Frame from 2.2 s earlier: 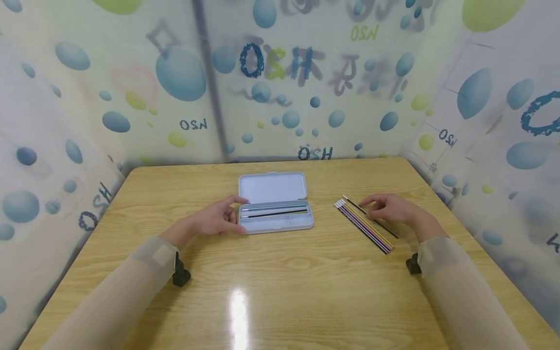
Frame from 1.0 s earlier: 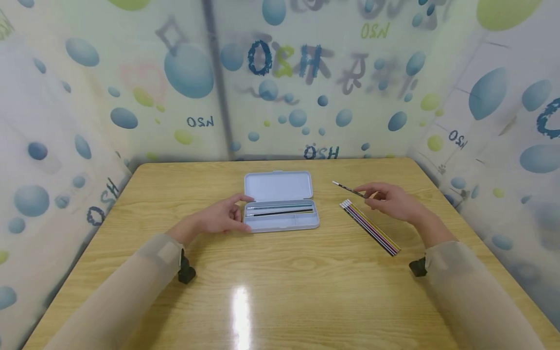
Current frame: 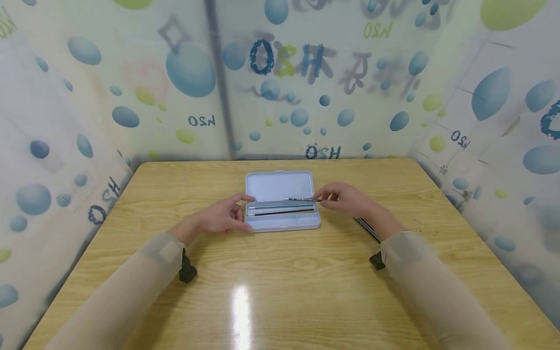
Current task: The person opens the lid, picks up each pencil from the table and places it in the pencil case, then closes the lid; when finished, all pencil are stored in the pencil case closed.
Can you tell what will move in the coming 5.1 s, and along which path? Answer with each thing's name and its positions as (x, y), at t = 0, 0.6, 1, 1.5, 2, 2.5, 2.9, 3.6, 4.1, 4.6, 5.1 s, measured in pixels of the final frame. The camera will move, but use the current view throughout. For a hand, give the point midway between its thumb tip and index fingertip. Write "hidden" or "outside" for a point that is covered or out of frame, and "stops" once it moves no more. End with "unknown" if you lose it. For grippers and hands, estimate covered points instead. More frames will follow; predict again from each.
dark green pencil: (313, 200) (284, 207) stops
right hand: (313, 201) (287, 207) (281, 207) (281, 206) (316, 201) (359, 208) (365, 217) (365, 217) (367, 215) stops

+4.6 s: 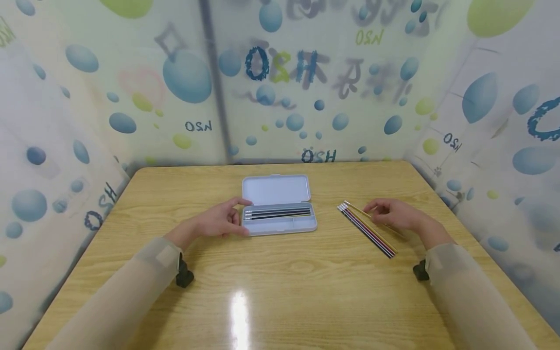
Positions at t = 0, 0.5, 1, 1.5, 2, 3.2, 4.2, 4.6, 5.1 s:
yellow pencil: (373, 221) (376, 219) (372, 201) (348, 199) (329, 199) (286, 206) (276, 211) stops
right hand: (364, 216) (366, 216) (365, 202) (344, 201) (329, 200) (291, 206) (279, 211) (295, 208) (336, 201)

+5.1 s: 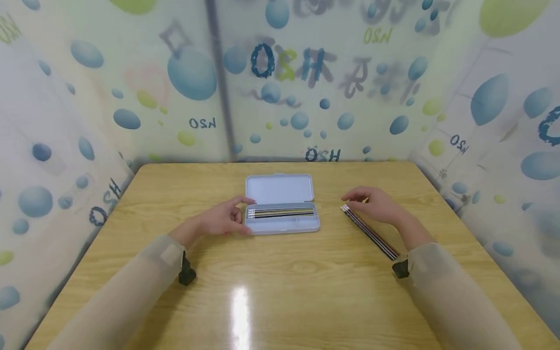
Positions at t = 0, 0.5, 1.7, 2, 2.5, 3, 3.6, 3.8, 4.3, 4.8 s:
yellow pencil: (374, 229) (374, 229) (375, 223) (376, 222) (373, 219) (373, 212) (355, 198) (347, 197) (327, 197) (304, 202)
right hand: (340, 202) (359, 209) (364, 216) (363, 216) (362, 216) (366, 209) (354, 199) (347, 200) (330, 200) (310, 202)

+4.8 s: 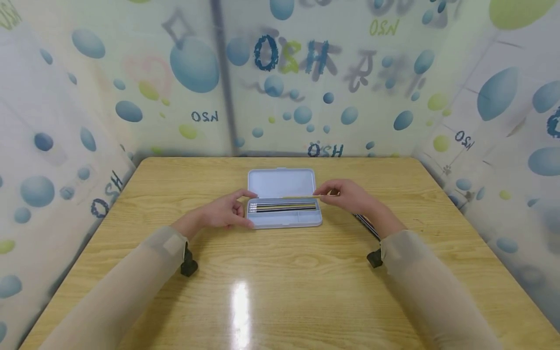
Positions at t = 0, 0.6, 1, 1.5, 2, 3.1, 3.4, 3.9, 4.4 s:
yellow pencil: (306, 197) (286, 204) stops
right hand: (313, 197) (289, 204) (286, 205) (291, 205) (321, 204) (365, 219) (365, 219) (366, 215) (368, 216)

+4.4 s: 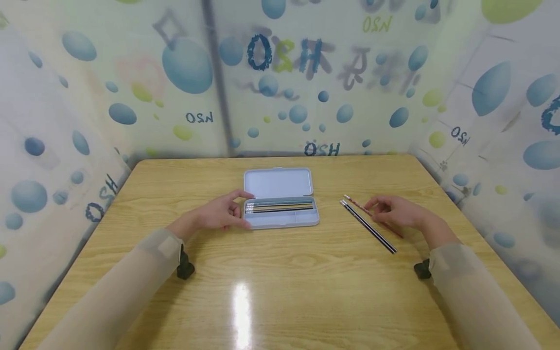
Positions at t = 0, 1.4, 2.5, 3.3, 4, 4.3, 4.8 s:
red pencil: (374, 217) (349, 189) (283, 202) stops
right hand: (365, 214) (350, 194) (286, 203) (283, 203) (326, 200) (345, 207) (361, 214)

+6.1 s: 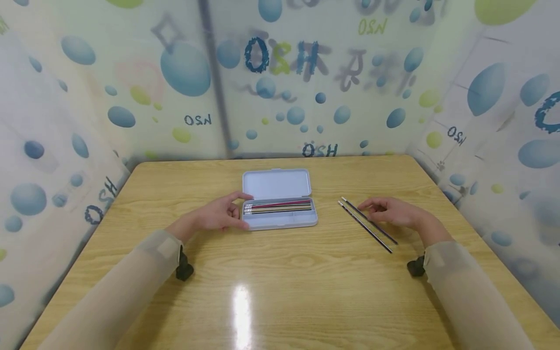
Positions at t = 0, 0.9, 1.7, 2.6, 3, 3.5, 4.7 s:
dark blue pencil: (369, 221) (368, 216) (362, 197) (323, 196) (293, 200) (276, 208) (277, 210)
right hand: (359, 213) (357, 212) (355, 197) (320, 198) (299, 203) (279, 209) (328, 209)

